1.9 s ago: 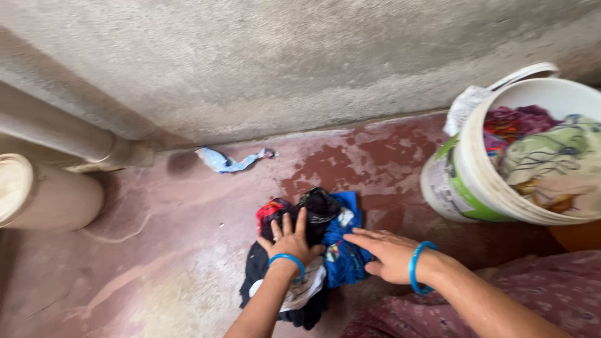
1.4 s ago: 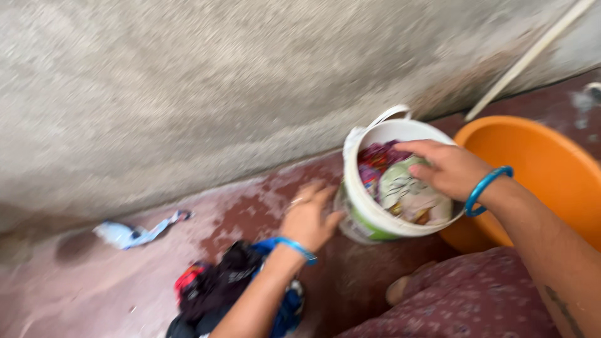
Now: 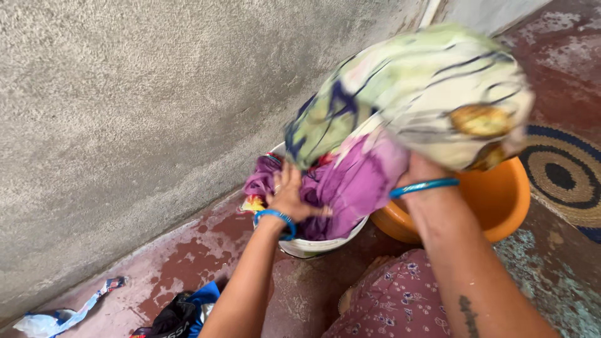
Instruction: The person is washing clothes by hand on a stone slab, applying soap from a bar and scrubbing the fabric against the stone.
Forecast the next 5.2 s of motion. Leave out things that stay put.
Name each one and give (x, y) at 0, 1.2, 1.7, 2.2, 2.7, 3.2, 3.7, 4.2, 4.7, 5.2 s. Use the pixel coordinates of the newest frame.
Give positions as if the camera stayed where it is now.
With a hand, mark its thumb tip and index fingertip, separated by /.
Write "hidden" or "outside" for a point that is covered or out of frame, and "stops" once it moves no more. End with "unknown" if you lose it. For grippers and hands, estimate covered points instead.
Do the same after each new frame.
long multicoloured floral cloth (saree): (394, 127) outside (582, 307) (546, 274) outside outside (592, 268) (585, 246) (588, 242) (587, 240)
blue soap bar: hidden outside outside outside outside outside outside outside (586, 251) (555, 269)
left hand: (322, 213)/(291, 170) outside (410, 240)/(439, 204) (422, 134)/(420, 129) outside (539, 316)/(538, 293) (576, 243)/(569, 241) (429, 170)/(435, 182) (478, 161)/(483, 168) (581, 238)/(578, 235)
right hand: (412, 105)/(398, 92) (566, 307)/(600, 296) (549, 308)/(575, 285) (497, 307)/(513, 294) outside outside (546, 310)/(552, 304) outside (556, 244)/(541, 235) (531, 269)/(550, 264)

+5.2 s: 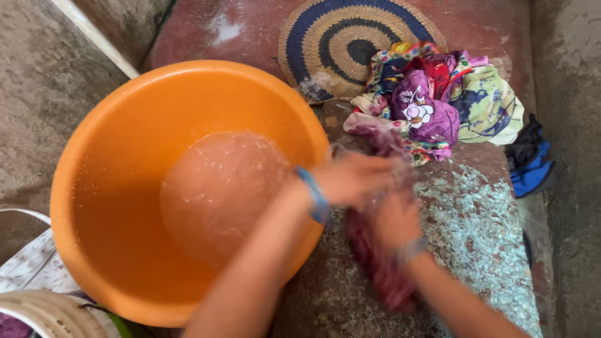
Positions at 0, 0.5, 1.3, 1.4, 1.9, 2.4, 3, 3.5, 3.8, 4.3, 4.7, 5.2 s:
long multicoloured floral cloth (saree): (413, 131) (424, 133) (423, 131) (423, 132) (427, 137) (417, 133) (415, 150) (417, 156) (423, 147) (428, 146) (427, 144) (416, 173)
blue soap bar: (384, 226) (376, 249) (408, 151) (389, 180) (425, 246) (407, 141) (387, 215) (417, 212) (417, 212) (417, 212) (457, 224) (449, 222)
left hand: (387, 173)/(392, 155) (405, 322)/(404, 303) (398, 337)/(386, 325) (399, 330)/(394, 321) (412, 197)/(404, 189) (382, 313)/(369, 307) (258, 136)/(268, 140) (338, 155)/(358, 177) (421, 169)/(417, 154) unknown
right hand: (385, 196)/(398, 177) (379, 249)/(373, 235) (380, 164)/(388, 142) (376, 200)/(379, 174) (410, 254)/(421, 232) (383, 158)/(391, 144) (396, 228)/(389, 197) (401, 226)/(406, 196) (385, 204)/(402, 184) (384, 225)/(400, 196) (416, 228)/(449, 206) (440, 220)/(454, 203)

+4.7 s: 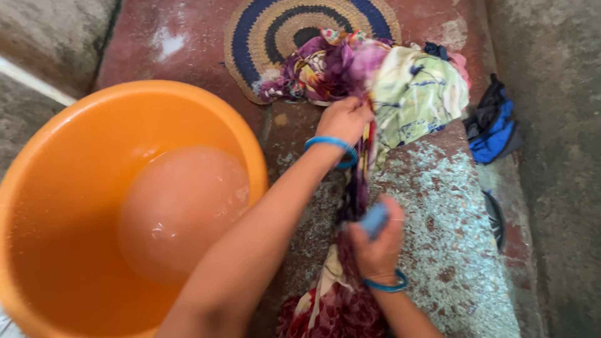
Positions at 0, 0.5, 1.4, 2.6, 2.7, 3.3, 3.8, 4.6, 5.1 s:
long multicoloured floral cloth (saree): (366, 131) (357, 165) (357, 156) (356, 168) (357, 167) (368, 169) (372, 181) (356, 170) (394, 180)
blue soap bar: (374, 221) (386, 216) hidden (402, 146) (375, 171) (376, 230) (434, 210) (389, 210) (545, 250)
left hand: (365, 109)/(358, 111) (226, 149)/(236, 155) (363, 200)/(321, 164) (345, 294)/(335, 292) (344, 296)/(334, 294) (361, 218)/(346, 195) (372, 287)/(367, 283) (370, 232)/(353, 219) (333, 147)/(327, 141)
right hand: (353, 227)/(385, 196) (384, 210)/(400, 189) (316, 215)/(320, 187) (376, 147)/(393, 126) (374, 174)/(391, 170) (370, 252)/(365, 219) (404, 220)/(418, 195) (372, 224)/(385, 187) (553, 239)/(531, 210)

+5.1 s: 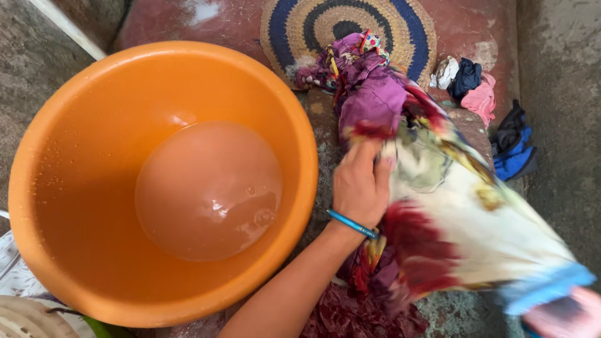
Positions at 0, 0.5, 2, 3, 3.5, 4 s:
long multicoloured floral cloth (saree): (423, 197) (403, 191) (416, 139) (380, 162) (381, 164) (395, 169)
blue soap bar: (547, 289) (520, 268) hidden (394, 178) (413, 161) (402, 181)
left hand: (394, 157)/(386, 149) (382, 190)/(377, 195) outside (281, 108)/(318, 131) (204, 137)/(217, 142) (394, 158)/(369, 132)
right hand: (559, 281)/(538, 249) (515, 266)/(515, 234) (527, 192)/(543, 184) (384, 191)/(386, 162) (398, 167)/(416, 144) (388, 197)/(403, 175)

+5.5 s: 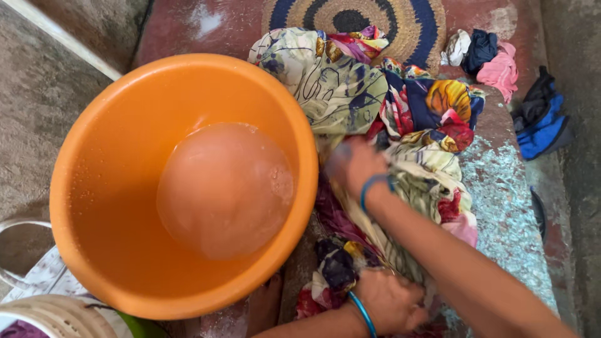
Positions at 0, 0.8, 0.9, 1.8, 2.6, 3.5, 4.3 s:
long multicoloured floral cloth (saree): (394, 174) (400, 193) (400, 190) (417, 195) (418, 201) (371, 220) (363, 206)
blue soap bar: (339, 158) (443, 194) (461, 166) (429, 188) (436, 202) (356, 174) (417, 215)
left hand: (425, 315)/(407, 305) (363, 188)/(361, 183) (274, 112)/(282, 116) (398, 173)/(370, 151) (402, 159)/(374, 129) (413, 314)/(412, 306) (198, 141)/(210, 142)
right hand: (332, 184)/(338, 168) (433, 214)/(439, 191) (440, 173)/(458, 154) (441, 212)/(419, 196) (436, 213)/(469, 212) (361, 197)/(344, 176) (411, 228)/(410, 202)

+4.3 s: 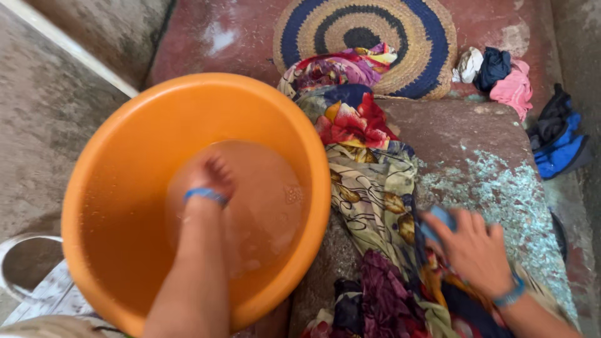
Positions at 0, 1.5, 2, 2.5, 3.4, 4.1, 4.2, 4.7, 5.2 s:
long multicoloured floral cloth (saree): (380, 216) (387, 201) (387, 226) (400, 236) (412, 216) (388, 204) (388, 204) (388, 204) (395, 195)
blue soap bar: (437, 225) (387, 218) (411, 215) (485, 216) (489, 232) (490, 228) (494, 229) (392, 146) (451, 157)
left hand: (216, 151)/(228, 152) (458, 316)/(456, 303) (220, 133)/(245, 140) (410, 214)/(403, 192) outside (249, 168)/(256, 175) (248, 198)/(258, 204) (369, 140)/(374, 150) (387, 177)/(383, 158)
right hand: (430, 239)/(428, 213) (386, 213)/(388, 192) (400, 230)/(398, 204) (463, 208)/(490, 188) (489, 228)/(515, 208) (494, 224)/(521, 204) (501, 223)/(520, 200) (412, 125)/(399, 111) (435, 163)/(461, 149)

